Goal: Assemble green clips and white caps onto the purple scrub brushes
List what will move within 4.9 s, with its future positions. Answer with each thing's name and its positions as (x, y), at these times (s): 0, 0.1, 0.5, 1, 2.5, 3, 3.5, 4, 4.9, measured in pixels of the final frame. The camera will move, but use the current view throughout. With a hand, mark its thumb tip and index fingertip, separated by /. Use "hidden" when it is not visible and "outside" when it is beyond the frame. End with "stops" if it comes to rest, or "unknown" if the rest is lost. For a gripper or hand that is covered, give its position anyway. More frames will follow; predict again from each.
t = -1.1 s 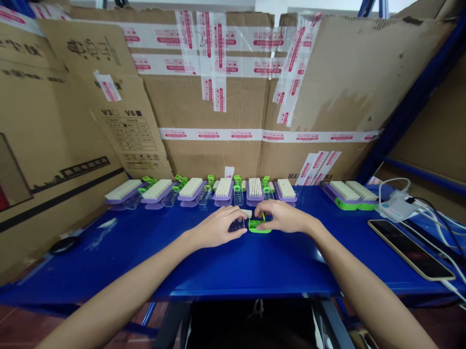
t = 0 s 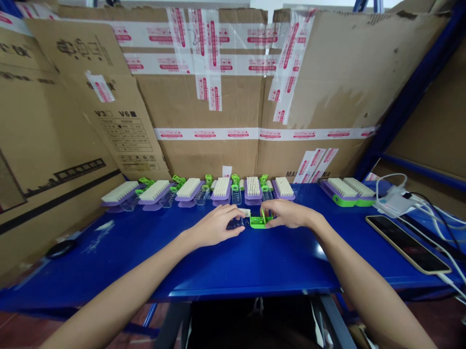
purple scrub brush: (283, 189) (283, 189) (283, 189) (283, 189) (283, 189) (283, 189) (283, 189) (284, 189) (295, 188)
green plastic end cap: (260, 222) (261, 222) (261, 221) (262, 220) (283, 212) stops
metal coil spring: (240, 222) (241, 221) (242, 221) (242, 222) (262, 212) stops
thin green clip: (264, 216) (264, 216) (265, 215) (265, 214) (285, 205) stops
left hand: (243, 227)/(244, 220) (243, 228)/(244, 220) (244, 228)/(245, 221) (244, 229)/(245, 222) (239, 222)/(238, 216) (239, 221)/(240, 215) (235, 219)/(237, 215) (231, 216)/(239, 211) (234, 216)/(239, 211)
right hand: (268, 227)/(265, 220) (268, 227)/(266, 219) (269, 226)/(267, 219) (269, 224)/(269, 218) (291, 216)/(285, 208) (278, 197)/(284, 197) (285, 186)/(282, 182) (280, 191)/(282, 186) (288, 193)/(297, 182)

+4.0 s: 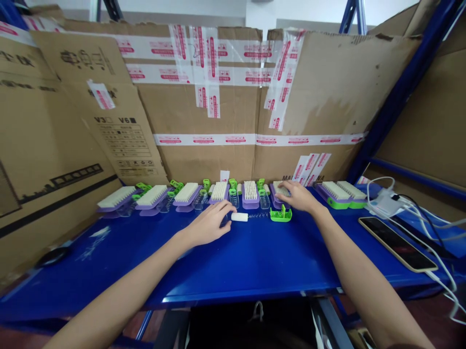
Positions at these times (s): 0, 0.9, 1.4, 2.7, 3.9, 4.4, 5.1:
purple scrub brush: (280, 193) (291, 191) (290, 191) (295, 186) (247, 243) stops
left hand: (229, 220)/(236, 214) (232, 220)/(236, 215) (232, 221)/(234, 216) (228, 204)/(226, 207) (222, 198)/(222, 200) (225, 201)/(225, 203) (225, 201)/(224, 203)
right hand: (276, 194)/(278, 190) (284, 196)/(292, 185) (285, 196)/(293, 186) (288, 185)/(300, 177) (240, 246)/(241, 220) (271, 205)/(280, 204) (277, 209)/(282, 206)

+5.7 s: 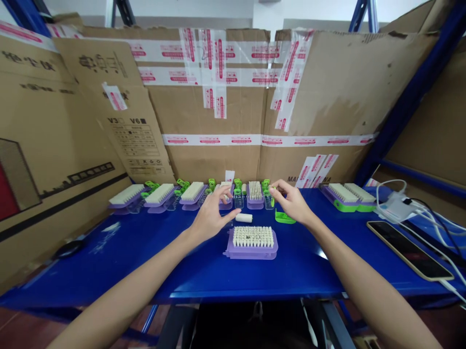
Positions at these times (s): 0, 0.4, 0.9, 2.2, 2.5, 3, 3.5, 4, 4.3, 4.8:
purple scrub brush: (252, 242) (252, 242) (252, 242) (252, 242) (253, 244) (257, 249) stops
green plastic end cap: (285, 218) (285, 218) hidden (285, 218) (279, 213) (281, 217) (284, 219) (283, 218) (282, 195) (293, 185)
metal coil spring: (253, 194) (250, 208) (252, 215) hidden hidden hidden hidden hidden hidden hidden
thin green clip: (272, 199) (266, 207) (266, 217) (263, 223) stops
left hand: (237, 208)/(231, 189) (240, 213)/(237, 211) (241, 221)/(241, 219) (245, 223)/(247, 220) (252, 242)/(258, 227) (258, 254)/(267, 238) (256, 277)/(267, 235) (255, 270)/(262, 230) (256, 268)/(264, 233) (255, 275)/(265, 235)
right hand: (269, 188)/(272, 194) (262, 196)/(266, 203) (261, 205)/(261, 211) (271, 215)/(281, 212) (272, 224)/(277, 216) (269, 224)/(276, 217) (269, 224)/(274, 217) (268, 219)/(274, 214) (270, 191)/(275, 190) (278, 183)/(283, 181)

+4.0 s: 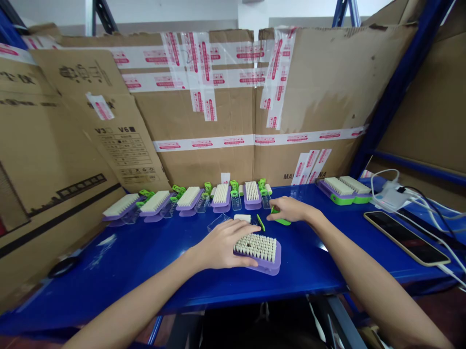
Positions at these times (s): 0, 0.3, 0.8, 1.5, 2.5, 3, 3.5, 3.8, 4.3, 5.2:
purple scrub brush: (257, 253) (257, 253) (257, 253) (258, 253) (230, 203) (220, 197) (229, 198) (229, 200) (232, 203) (235, 208)
green plastic end cap: (280, 216) (274, 194) (282, 183) (273, 177) (274, 177) (273, 183) (266, 192) (261, 197) (256, 202) (258, 207)
left hand: (256, 271)/(261, 230) (257, 269)/(262, 233) (256, 277)/(264, 235) (255, 276)/(264, 234) (236, 218)/(221, 192) (227, 205)/(213, 188) (235, 208)/(218, 188) (237, 211)/(221, 189) (238, 215)/(226, 192) (240, 224)/(234, 196)
right hand: (266, 218)/(272, 213) (266, 190)/(271, 189) (274, 181)/(279, 180) (276, 183)/(273, 161) (270, 184)/(265, 173) (267, 189)/(272, 165) (253, 203)/(264, 173) (248, 213)/(257, 178) (245, 217)/(248, 183) (242, 223)/(244, 188)

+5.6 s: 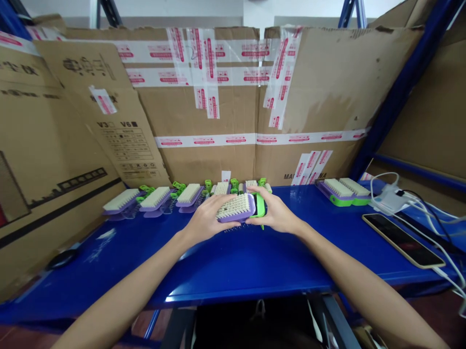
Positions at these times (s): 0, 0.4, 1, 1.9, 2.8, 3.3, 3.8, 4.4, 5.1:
purple scrub brush: (236, 208) (237, 211) (240, 213) (251, 192) (238, 199) (234, 215) (244, 227) (245, 223) (249, 223)
green plastic end cap: (260, 206) (261, 208) (258, 215) (273, 199) (256, 212) (230, 236) (229, 241) hidden hidden
left hand: (238, 224)/(236, 196) (240, 226)/(237, 198) (242, 227)/(240, 200) (235, 209)/(230, 189) (227, 203)/(217, 190) (222, 200)/(228, 192) (233, 208)/(244, 209) (234, 206)/(243, 204) (235, 209)/(241, 202)
right hand: (245, 223)/(244, 189) (246, 227)/(243, 193) (243, 231)/(240, 200) (259, 197)/(265, 183) (242, 219)/(251, 187) (241, 228)/(243, 193) (244, 224)/(244, 200) (242, 228)/(246, 203) (247, 221)/(248, 204)

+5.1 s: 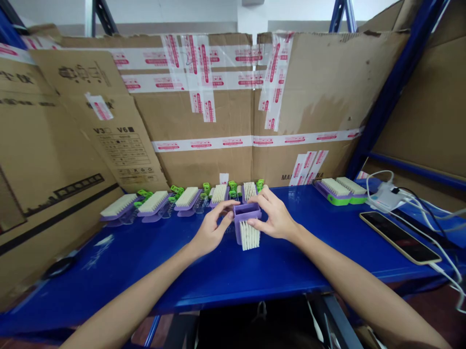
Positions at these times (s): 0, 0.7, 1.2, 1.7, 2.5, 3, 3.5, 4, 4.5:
thin green clip: (258, 223) (258, 223) hidden hidden hidden hidden (245, 188) (248, 188) (253, 192)
left hand: (233, 211)/(239, 204) (228, 207)/(234, 206) (234, 222)/(236, 220) (236, 227)/(236, 225) (232, 218)/(233, 216) (227, 206)/(229, 206) (219, 199)/(220, 199) (216, 200)/(217, 200) (223, 205)/(222, 195)
right hand: (244, 223)/(246, 206) (257, 203)/(252, 199) (253, 204)/(252, 208) (255, 219)/(248, 215) (255, 213)/(250, 214) (254, 201)/(249, 196) (258, 195)/(251, 188) (257, 199)/(247, 187) (253, 203)/(249, 184)

